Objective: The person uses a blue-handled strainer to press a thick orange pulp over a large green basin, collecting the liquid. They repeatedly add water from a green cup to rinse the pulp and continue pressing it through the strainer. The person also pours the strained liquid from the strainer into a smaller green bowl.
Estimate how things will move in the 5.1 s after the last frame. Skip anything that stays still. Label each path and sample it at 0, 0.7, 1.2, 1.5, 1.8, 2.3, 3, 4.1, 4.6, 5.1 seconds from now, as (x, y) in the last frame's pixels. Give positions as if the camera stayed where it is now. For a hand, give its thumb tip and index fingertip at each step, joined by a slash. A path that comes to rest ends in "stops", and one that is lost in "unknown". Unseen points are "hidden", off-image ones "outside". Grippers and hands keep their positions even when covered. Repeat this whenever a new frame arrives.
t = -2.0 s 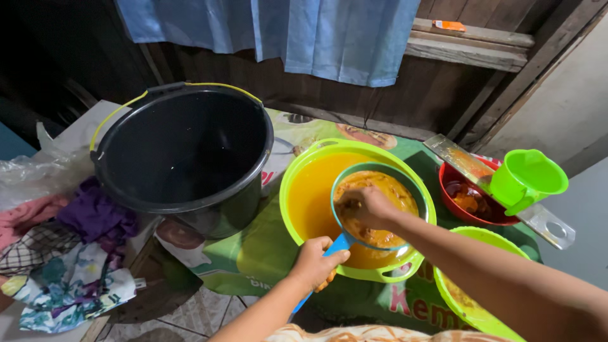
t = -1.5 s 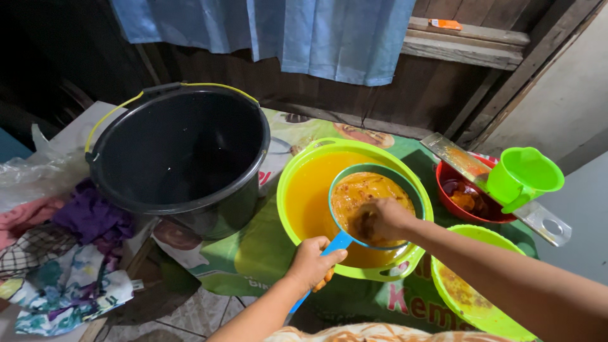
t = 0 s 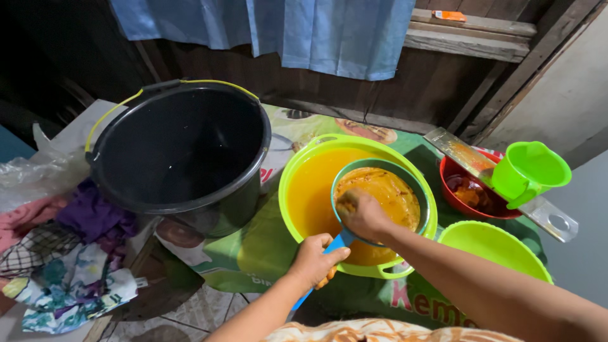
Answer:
blue-handled strainer: (377, 206) (378, 206) (370, 199) (362, 186) (361, 177) (348, 173) (353, 188) (401, 188) (407, 189) (412, 192)
left hand: (347, 251)/(334, 257) (346, 250)/(336, 256) (340, 247)/(339, 248) (336, 234)/(333, 236) (334, 228)/(330, 230) (321, 222)/(317, 225) (323, 232)/(318, 234) (369, 233)/(364, 235) (377, 235)/(372, 237) (382, 237)/(376, 238)
right hand: (341, 210)/(342, 203) (374, 237)/(374, 230) (367, 176)/(368, 183) (376, 131)/(373, 149) (368, 109)/(373, 137) (353, 113)/(357, 142) (374, 136)/(369, 166) (483, 196)/(483, 194) (478, 252)/(471, 245) (509, 278)/(516, 268)

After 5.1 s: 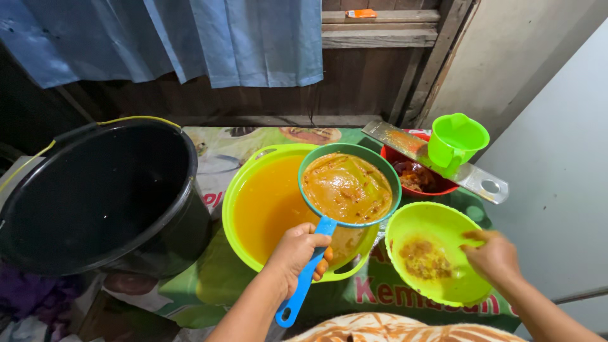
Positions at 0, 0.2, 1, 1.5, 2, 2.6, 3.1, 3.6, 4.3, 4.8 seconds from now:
blue-handled strainer: (348, 189) (343, 189) (313, 190) (326, 191) (316, 188) (313, 188) (309, 187) (312, 190) (318, 191) (314, 188)
small lime-green scalloped bowl: (441, 254) (442, 254) (451, 187) (395, 123) (344, 116) (301, 128) (411, 132) (445, 246) (422, 257) (422, 257)
left hand: (327, 239)/(322, 241) (324, 239)/(319, 241) (303, 237)/(298, 241) (311, 240)/(306, 242) (300, 237)/(293, 241) (297, 235)/(297, 239) (295, 236)/(290, 242) (297, 238)/(293, 242) (303, 237)/(299, 245) (299, 237)/(293, 244)
right hand: (463, 249)/(468, 238) (472, 266)/(494, 268) (512, 205)/(518, 180) (454, 127)/(460, 95) (403, 113)/(409, 80) (382, 135)/(372, 105) (450, 167)/(457, 156) (486, 267)/(488, 266) (326, 182)/(328, 170) (307, 183)/(307, 174)

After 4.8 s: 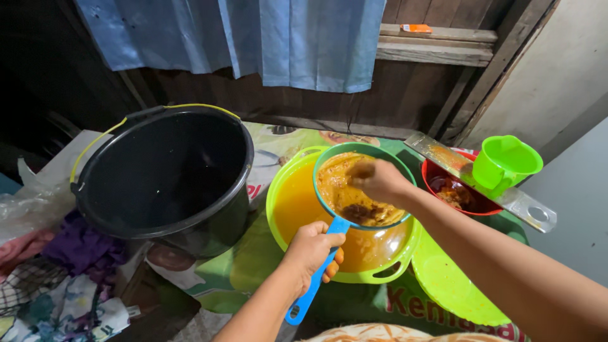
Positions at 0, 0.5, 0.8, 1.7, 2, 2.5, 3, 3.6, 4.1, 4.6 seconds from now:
blue-handled strainer: (362, 190) (358, 190) (360, 192) (365, 190) (364, 191) (361, 190) (365, 195) (370, 197) (373, 192) (376, 182)
left hand: (342, 236)/(336, 242) (337, 235)/(332, 241) (340, 235)/(335, 241) (346, 239)/(341, 244) (344, 237)/(339, 243) (344, 236)/(340, 241) (347, 238)/(342, 244) (352, 240)/(347, 246) (358, 237)/(354, 244) (381, 231)/(383, 229)
right hand: (350, 185)/(351, 177) (366, 216)/(360, 215) (360, 199)/(356, 188) (367, 157)/(354, 161) (364, 140)/(371, 159) (364, 146)/(368, 164) (361, 166)/(366, 181) (464, 173)/(475, 183) (467, 183)/(464, 175) (379, 219)/(369, 230)

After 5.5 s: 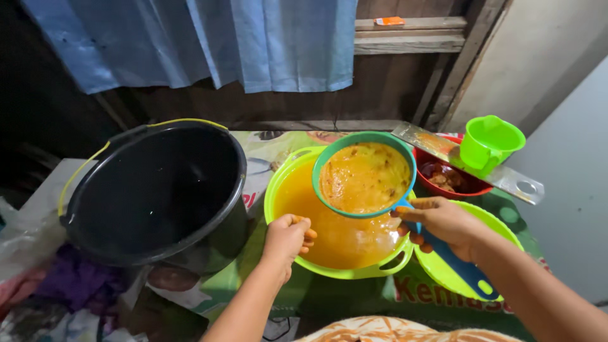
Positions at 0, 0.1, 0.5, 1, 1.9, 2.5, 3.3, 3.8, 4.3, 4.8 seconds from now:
blue-handled strainer: (367, 179) (371, 181) (375, 159) (414, 183) (486, 200) (479, 190) (403, 163) (368, 166) (352, 174) (341, 166)
left hand: (307, 220)/(310, 226) (321, 220)/(323, 228) (375, 237)/(377, 234) (372, 231)/(384, 249) (427, 242)/(430, 260) (429, 234)/(431, 252) (370, 226)/(376, 238) (339, 235)/(347, 245) (317, 235)/(326, 247) (305, 227)/(314, 240)
right hand: (401, 212)/(395, 218) (398, 213)/(386, 219) (369, 206)/(356, 208) (459, 177)/(448, 166) (435, 207)/(428, 196) (474, 199)/(454, 185) (413, 191)/(395, 187) (369, 170)/(356, 165) (325, 172)/(309, 163) (361, 184)/(344, 182)

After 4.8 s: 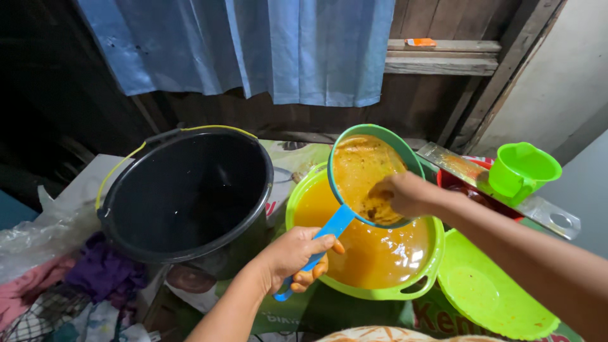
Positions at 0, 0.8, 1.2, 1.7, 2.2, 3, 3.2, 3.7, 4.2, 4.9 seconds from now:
blue-handled strainer: (373, 181) (386, 185) (381, 183) (390, 188) (388, 183) (329, 216) (317, 209) (310, 208) (333, 209) (386, 193)
green measuring cup: (523, 172) (523, 172) (523, 172) (523, 172) (529, 170) (208, 187) (222, 195) (209, 220) (238, 143) (466, 146)
left hand: (333, 238)/(339, 252) (348, 242)/(354, 256) (348, 239)/(354, 252) (363, 244)/(363, 249) (363, 244)/(366, 246) (302, 245)/(304, 253) (288, 246)/(290, 256) (287, 246)/(284, 258) (299, 264)/(295, 253) (338, 245)/(339, 240)
right hand: (388, 200)/(371, 196) (389, 213)/(384, 207) (525, 199)/(515, 192) (491, 178)/(490, 170) (519, 177)/(549, 183) (228, 187)/(220, 156) (233, 199)/(228, 186) (221, 201)/(224, 201) (274, 126)/(267, 127) (519, 127)/(508, 130)

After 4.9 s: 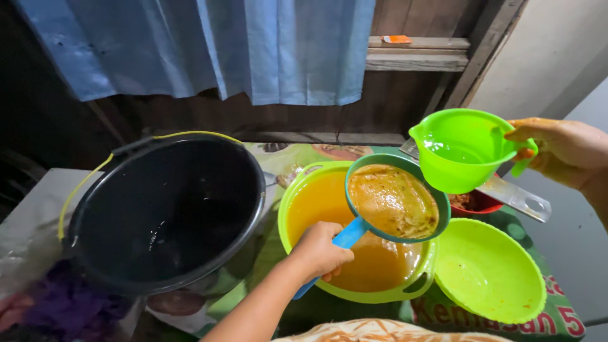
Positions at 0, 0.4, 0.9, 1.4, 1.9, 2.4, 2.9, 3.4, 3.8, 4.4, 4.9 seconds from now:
blue-handled strainer: (393, 200) (482, 238) (494, 255) (488, 263) (480, 255) (483, 257) (485, 252) (488, 242) (488, 253) (491, 241) (489, 231)
green measuring cup: (463, 149) (542, 185) outside (576, 260) (579, 260) (563, 258) (565, 272) (579, 271) (575, 235) (567, 222) (568, 245)
left hand: (349, 257)/(349, 251) (424, 277)/(416, 282) (457, 278)/(460, 294) (456, 281)/(457, 298) (447, 275)/(449, 291) (455, 276)/(455, 289) (456, 271)/(460, 288) (454, 261)/(464, 280) (441, 268)/(452, 292) (458, 257)/(461, 274) (462, 250)/(474, 269)
right hand: (513, 130)/(500, 133) (604, 175)/(585, 173) outside outside outside (598, 253)/(597, 244) (595, 265)/(595, 256) (603, 264)/outside (597, 231)/(605, 217) (587, 219)/(590, 200) (581, 252)/(588, 230)

